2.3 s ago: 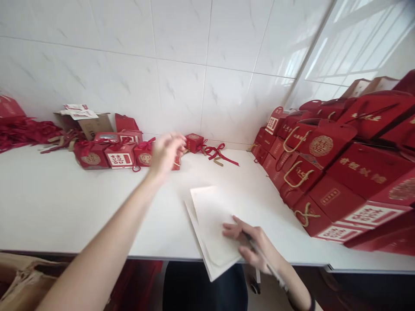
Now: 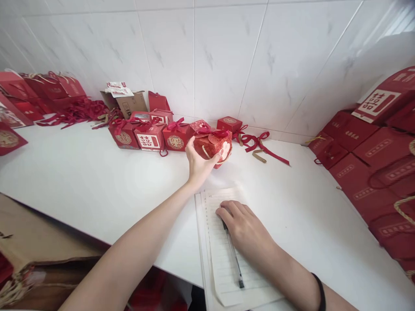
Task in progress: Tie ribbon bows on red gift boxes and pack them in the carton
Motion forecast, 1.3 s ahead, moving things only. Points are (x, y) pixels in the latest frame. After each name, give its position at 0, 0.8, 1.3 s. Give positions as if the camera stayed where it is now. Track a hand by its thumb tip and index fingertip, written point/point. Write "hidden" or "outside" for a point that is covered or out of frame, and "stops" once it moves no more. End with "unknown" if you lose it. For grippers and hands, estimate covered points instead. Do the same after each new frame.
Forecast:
red patterned gift box with ribbon bow: (214, 148) (224, 142) (264, 162)
left hand: (217, 154)/(195, 137) (228, 158)/(203, 134) (239, 185)/(230, 144)
right hand: (239, 221)/(219, 218) (253, 202)/(245, 192) (281, 178)/(274, 160)

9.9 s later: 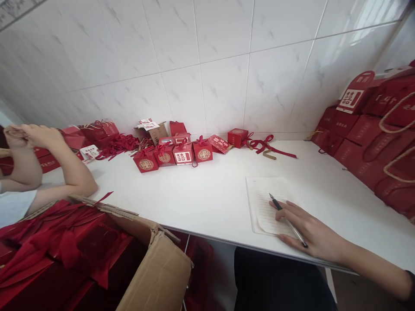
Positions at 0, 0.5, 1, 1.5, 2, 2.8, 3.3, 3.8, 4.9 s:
clear pen with black grip: (288, 220) (292, 229) (334, 242) (346, 214) (293, 180) (295, 183) (295, 185) (295, 184) (336, 169)
right hand: (279, 233)/(278, 225) (291, 249)/(283, 235) (333, 254)/(326, 251) (335, 214)/(317, 214) (278, 171)/(289, 186) (272, 187)/(288, 192) (271, 191)/(285, 195) (273, 190)/(287, 194) (340, 176)/(327, 163)

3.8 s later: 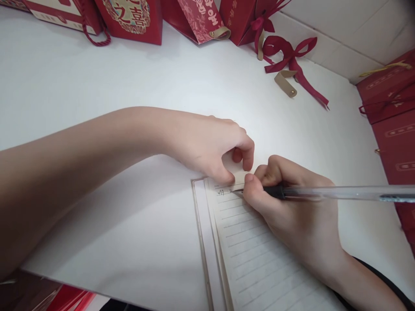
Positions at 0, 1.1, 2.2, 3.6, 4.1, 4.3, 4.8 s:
clear pen with black grip: (326, 193) outside (317, 178) (413, 243) (374, 228) (378, 225) (386, 221)
left hand: (229, 179)/(242, 170) (206, 189)/(229, 165) (220, 152)/(218, 153) (201, 197)/(214, 160) (203, 200)/(214, 170) stops

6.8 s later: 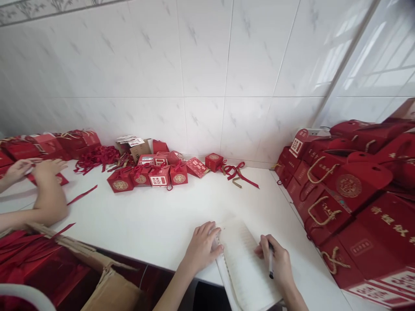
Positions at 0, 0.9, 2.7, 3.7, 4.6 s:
clear pen with black grip: (270, 259) (274, 260) (171, 219) (247, 193) (246, 194)
right hand: (261, 235)/(261, 250) (263, 234)/(260, 245) (167, 225)/(180, 231) (244, 197)/(238, 191) (243, 198)/(236, 192)

